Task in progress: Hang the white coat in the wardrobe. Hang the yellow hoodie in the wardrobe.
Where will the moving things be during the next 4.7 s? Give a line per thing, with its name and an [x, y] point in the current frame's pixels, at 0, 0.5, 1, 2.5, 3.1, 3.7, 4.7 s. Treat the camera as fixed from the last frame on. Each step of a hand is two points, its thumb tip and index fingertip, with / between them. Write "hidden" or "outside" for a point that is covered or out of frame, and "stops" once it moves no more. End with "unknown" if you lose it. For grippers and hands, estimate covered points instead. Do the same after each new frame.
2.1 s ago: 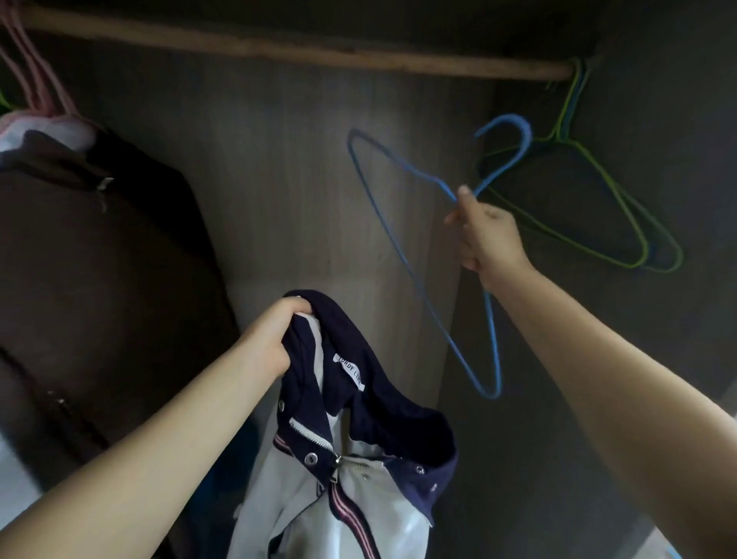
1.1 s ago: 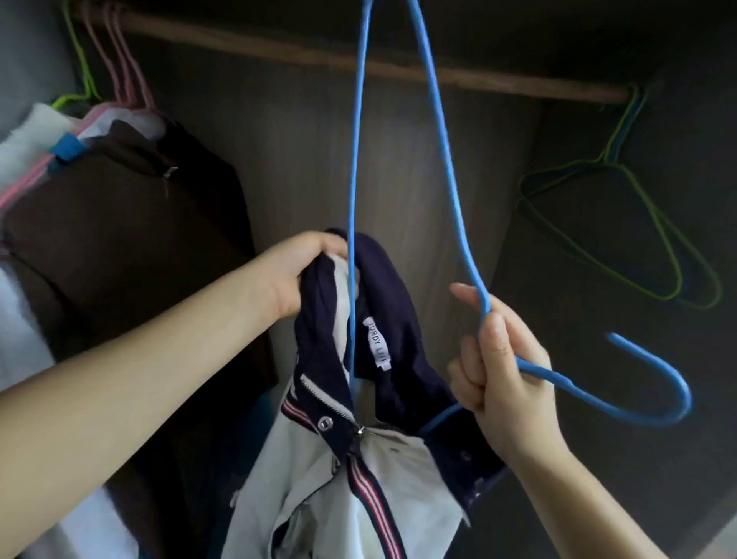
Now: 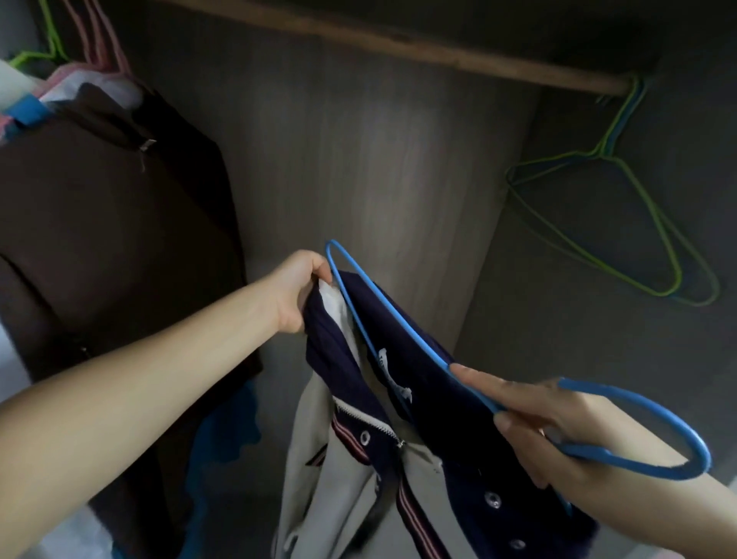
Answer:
white coat with navy collar: hidden hidden hidden [174, 230] [155, 282] hidden hidden
blue wire hanger: hidden hidden hidden [140, 12] [125, 67] hidden hidden

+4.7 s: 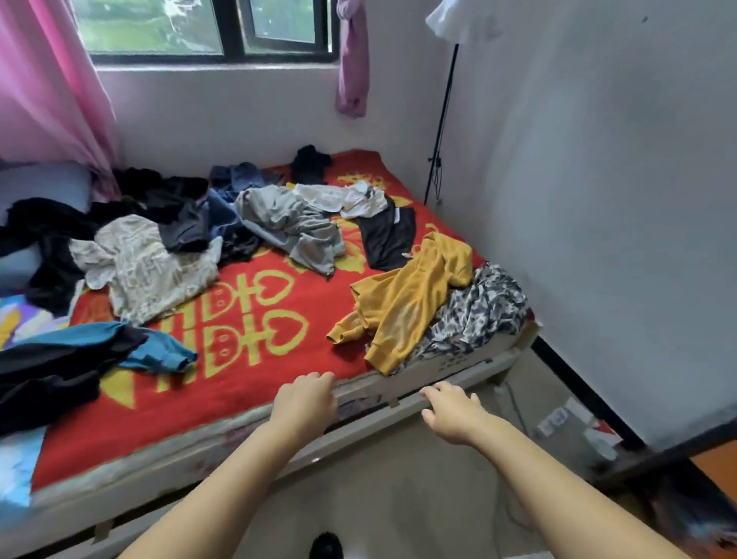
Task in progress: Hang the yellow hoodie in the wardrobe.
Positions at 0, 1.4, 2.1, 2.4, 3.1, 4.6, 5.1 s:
yellow hoodie: [405, 300] [413, 279] [407, 196] [374, 143] [276, 144] hidden hidden
left hand: [331, 385]/[332, 379] [425, 293]/[415, 282] [380, 215]/[369, 208] [331, 155]/[320, 148] [175, 193]/[183, 193] unknown
right hand: [424, 405]/[421, 390] [429, 268]/[449, 262] [404, 176]/[404, 177] [378, 98]/[386, 90] outside unknown

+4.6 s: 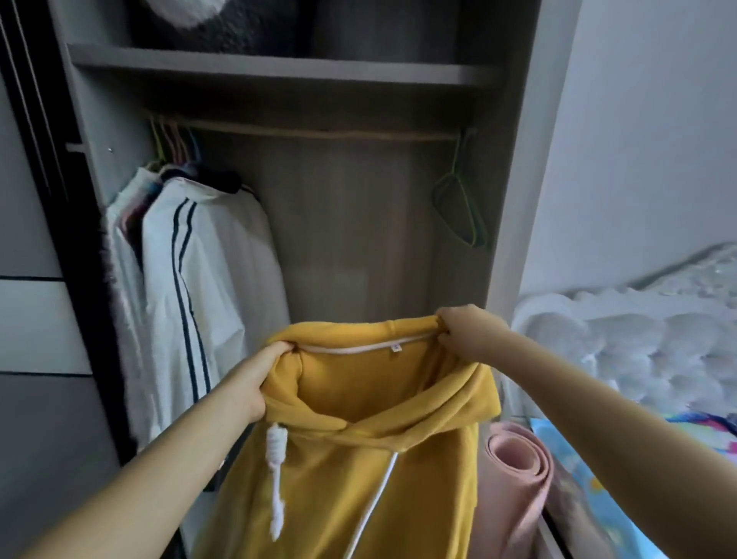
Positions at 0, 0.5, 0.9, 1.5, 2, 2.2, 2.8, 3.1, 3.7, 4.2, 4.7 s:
yellow hoodie: [368, 449] [340, 326] [352, 303] [328, 321] [298, 318] [307, 333] [318, 352] [293, 317] [228, 235] [219, 241] [203, 249]
bright green wire hanger: [456, 205] [456, 205] [450, 192] [382, 257] [303, 258] [300, 276] [320, 274] [295, 240] [226, 146] [203, 154] [191, 159]
left hand: [302, 342]/[302, 358] [324, 251]/[331, 259] [339, 237]/[345, 243] [332, 254]/[333, 261] [311, 241]/[312, 248] [291, 242]/[290, 245] [303, 288]/[314, 278] [303, 269]/[310, 254] [241, 185]/[235, 179] [199, 200]/[198, 178] [247, 223]/[252, 207]
right hand: [437, 328]/[436, 334] [445, 181]/[447, 169] [457, 170]/[458, 170] [404, 219]/[392, 219] [318, 276]/[309, 266] [320, 285]/[304, 285] [316, 285]/[309, 283] [302, 246]/[293, 244] [232, 160]/[238, 161] [198, 177]/[213, 168] [286, 208]/[295, 194]

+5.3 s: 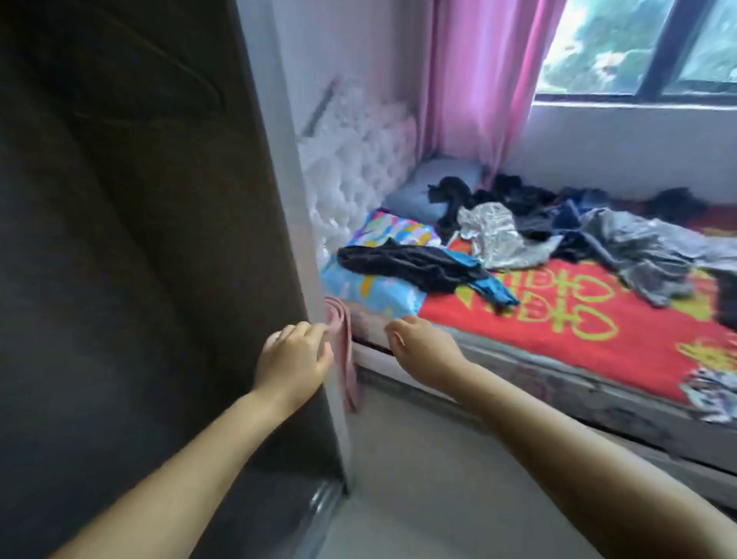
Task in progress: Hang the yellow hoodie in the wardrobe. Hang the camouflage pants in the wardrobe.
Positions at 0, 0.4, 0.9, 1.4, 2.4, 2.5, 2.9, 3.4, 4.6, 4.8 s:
camouflage pants: [714, 394] [714, 394] [714, 394] [714, 394] outside outside outside outside outside [684, 257]
left hand: [326, 341]/[326, 328] [609, 388]/[599, 374] outside outside outside outside outside outside outside outside
right hand: [390, 333]/[390, 333] [720, 432]/[702, 422] outside outside outside outside outside outside outside outside

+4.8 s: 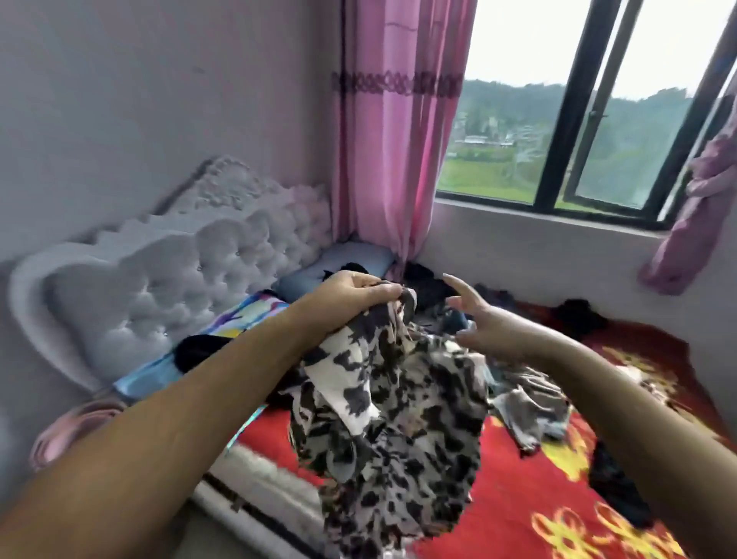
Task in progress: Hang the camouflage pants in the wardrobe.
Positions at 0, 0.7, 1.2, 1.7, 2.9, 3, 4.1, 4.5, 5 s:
camouflage pants: [386, 426] [178, 462] outside outside outside outside outside outside outside
left hand: [401, 287]/[399, 303] [130, 329]/[148, 323] outside unknown
right hand: [451, 337]/[435, 283] [183, 320]/[179, 333] [10, 458]/[2, 486] outside outside outside outside outside unknown

